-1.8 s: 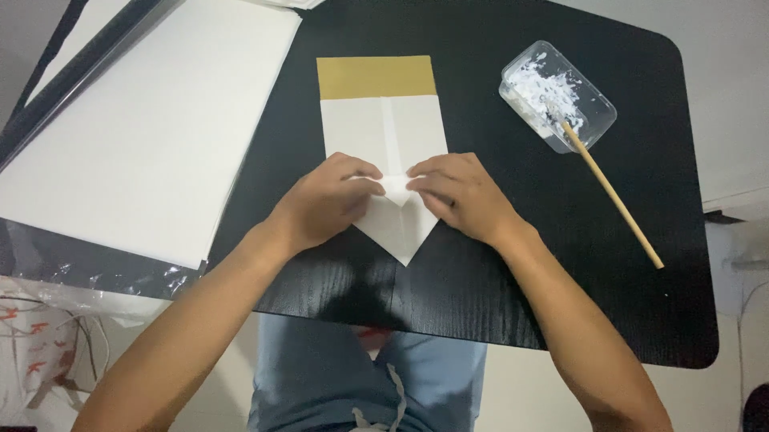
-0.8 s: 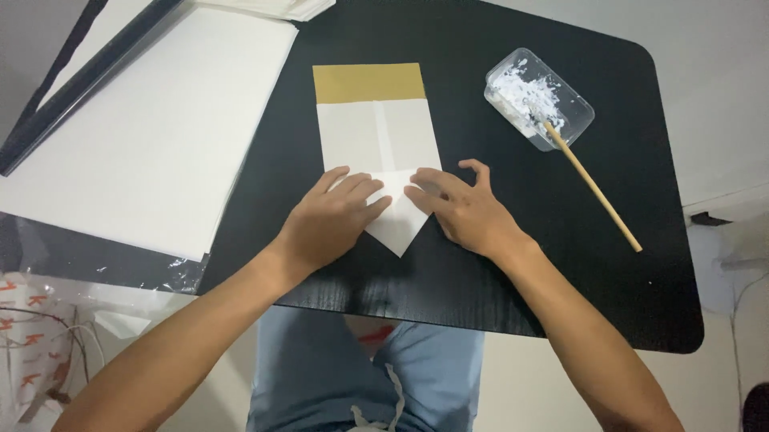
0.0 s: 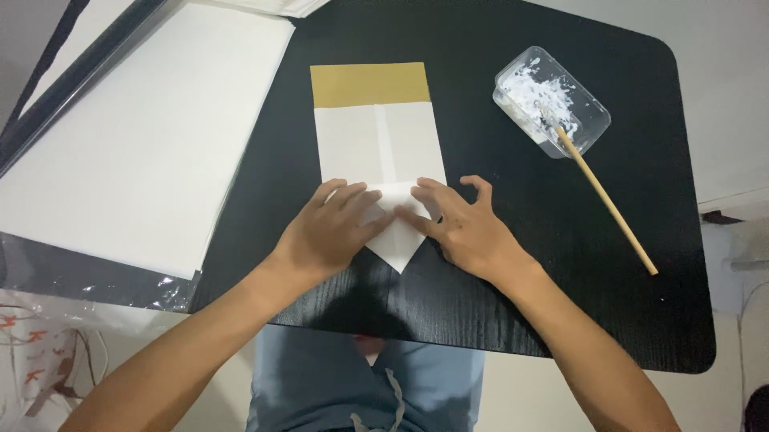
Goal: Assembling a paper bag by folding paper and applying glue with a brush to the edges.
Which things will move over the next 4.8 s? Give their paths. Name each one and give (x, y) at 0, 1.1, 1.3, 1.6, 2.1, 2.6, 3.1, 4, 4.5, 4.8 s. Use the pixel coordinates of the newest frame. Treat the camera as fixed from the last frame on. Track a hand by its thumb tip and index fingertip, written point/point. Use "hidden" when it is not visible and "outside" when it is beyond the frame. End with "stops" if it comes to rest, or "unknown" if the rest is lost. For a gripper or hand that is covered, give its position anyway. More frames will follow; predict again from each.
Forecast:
white and gold paper bag: (381, 158) (379, 165) (380, 165) (379, 166) (375, 161) (378, 163) (382, 157) (381, 162) (383, 177) (381, 221)
left hand: (366, 224)/(383, 218) (351, 264)/(352, 248) (344, 258)/(347, 242) (315, 244)/(333, 233) (308, 255)/(339, 237) (318, 237)/(340, 231) (436, 195)/(439, 205) (435, 201)/(439, 206) (386, 274)/(381, 265) (370, 351)/(371, 317)
right hand: (437, 224)/(413, 223) (429, 255)/(416, 247) (433, 260)/(418, 250) (374, 267)/(362, 248) (383, 282)/(383, 256) (416, 294)/(403, 267) (468, 235)/(450, 213) (440, 275)/(422, 271) (429, 292)/(410, 291) (405, 358)/(401, 301)

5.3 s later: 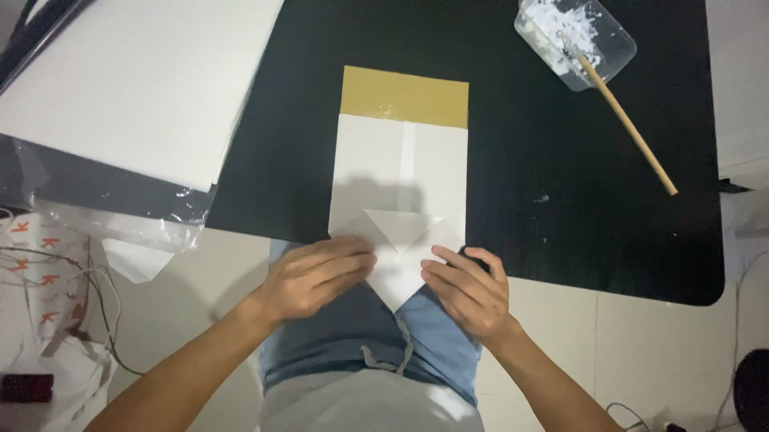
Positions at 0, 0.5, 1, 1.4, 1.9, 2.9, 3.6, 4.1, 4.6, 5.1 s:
white and gold paper bag: (400, 180) (401, 177) (401, 178) (402, 175) (394, 150) (403, 104) (409, 97) (424, 83) stops
long wooden glue brush: (622, 118) (622, 118) (622, 118) (622, 118) (622, 118) (622, 118) (741, 4) (752, 21) (744, 29) (728, 43)
left hand: (367, 272)/(370, 270) (374, 273)/(374, 267) (373, 270)/(375, 267) (370, 273)/(367, 271) (384, 235)/(391, 233) (373, 187)/(403, 166) (394, 214)/(388, 199) (524, 29)/(525, 38) (556, 37)/(554, 53) (553, 32)/(549, 47)
right hand: (421, 278)/(420, 280) (405, 283)/(402, 252) (421, 275)/(413, 251) (432, 273)/(431, 271) (423, 249)/(420, 249) (532, 188)/(534, 169) outside/(705, 5) (725, 20)/(717, 21) (725, 22)/(694, 31) (721, 39)/(695, 41)

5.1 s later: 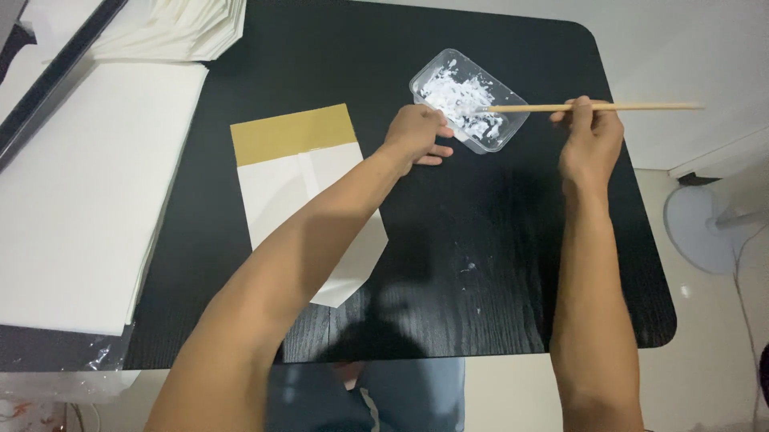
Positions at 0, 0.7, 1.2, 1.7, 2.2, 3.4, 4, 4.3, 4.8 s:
white and gold paper bag: (304, 194) (297, 206) (292, 211) stops
long wooden glue brush: (585, 107) (572, 130) (483, 292) (470, 310) (474, 310) (474, 302) (435, 304) (424, 306) (428, 310)
left hand: (438, 112)/(444, 121) (312, 280)/(314, 263) (301, 308)/(304, 308) (317, 312)/(318, 316) (315, 314)/(317, 316) (306, 313)/(311, 318) (298, 301)/(282, 310) stops
right hand: (583, 99)/(562, 104) (603, 122)/(589, 123) (503, 285)/(496, 284) (493, 301)/(483, 301) (493, 299)/(483, 300) (515, 294)/(506, 303) (455, 289)/(453, 291) (443, 291)/(441, 291) (441, 293)/(439, 294)

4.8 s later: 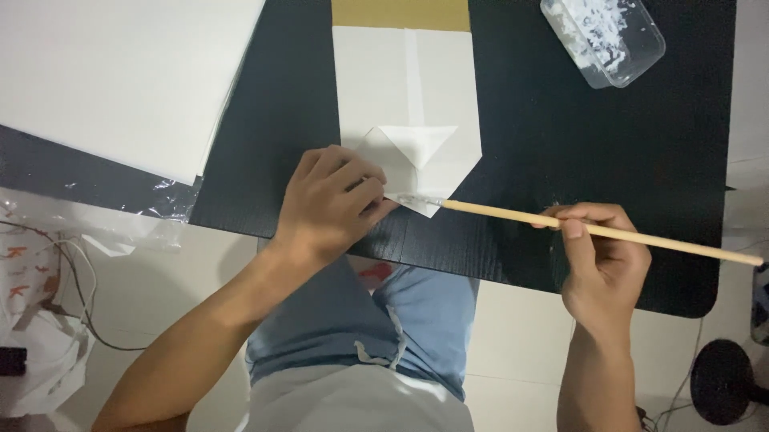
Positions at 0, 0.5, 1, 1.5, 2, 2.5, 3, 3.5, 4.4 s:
long wooden glue brush: (579, 228) (587, 230) (588, 219) (605, 218) (748, 122) (717, 103) (723, 108) (734, 124) (621, 242)
left hand: (395, 194)/(374, 196) (393, 200)/(379, 188) (396, 206)/(383, 194) stops
right hand: (569, 218)/(562, 219) (573, 222)/(569, 222) (586, 213)/(581, 212) (628, 216)/(615, 218) outside/(763, 140) (718, 90)/(707, 97) (717, 99)/(717, 99) (760, 135)/(748, 138) (623, 229)/(609, 235)

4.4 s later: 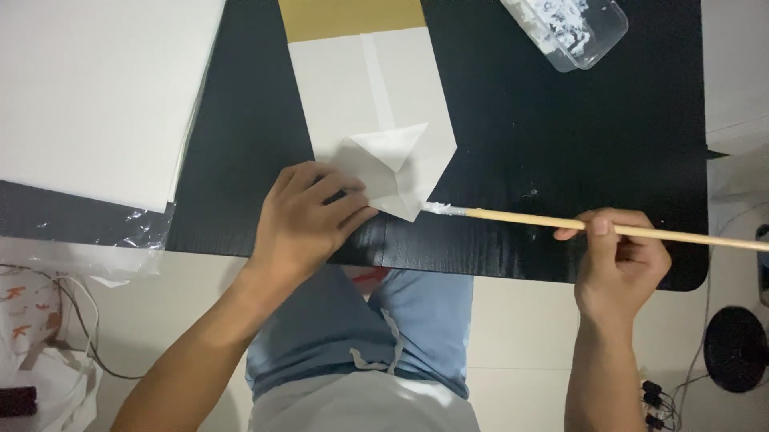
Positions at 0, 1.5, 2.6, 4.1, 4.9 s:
long wooden glue brush: (597, 227) (606, 228) (605, 216) (583, 212) (579, 211)
right hand: (597, 214)/(585, 221) (595, 215)/(587, 222) (607, 200)/(595, 206) (567, 195)/(565, 202) (560, 193)/(556, 206)

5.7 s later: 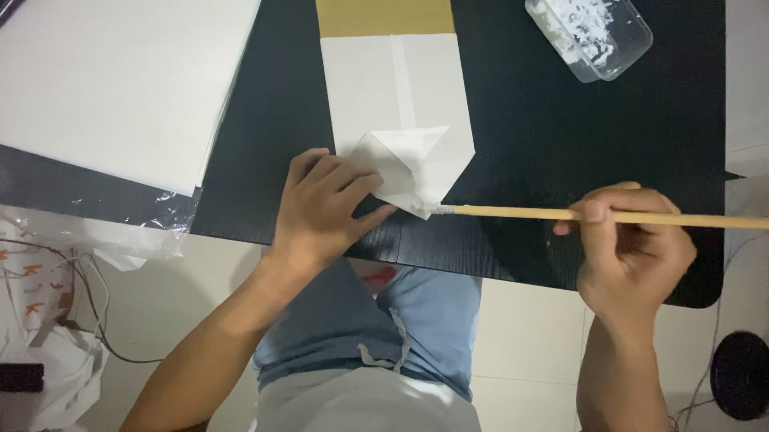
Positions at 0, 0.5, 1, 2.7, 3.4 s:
white and gold paper bag: (396, 98) (396, 98) (397, 98) (399, 82) (393, 74)
long wooden glue brush: (607, 216) (610, 222) (616, 234) (636, 96) (636, 96)
left hand: (391, 203)/(375, 184) (392, 202)/(375, 186) (393, 202)/(375, 186) (417, 145)/(398, 104) (414, 140)/(396, 102)
right hand: (588, 195)/(587, 209) (610, 202)/(605, 218) (609, 217)/(600, 227) unknown

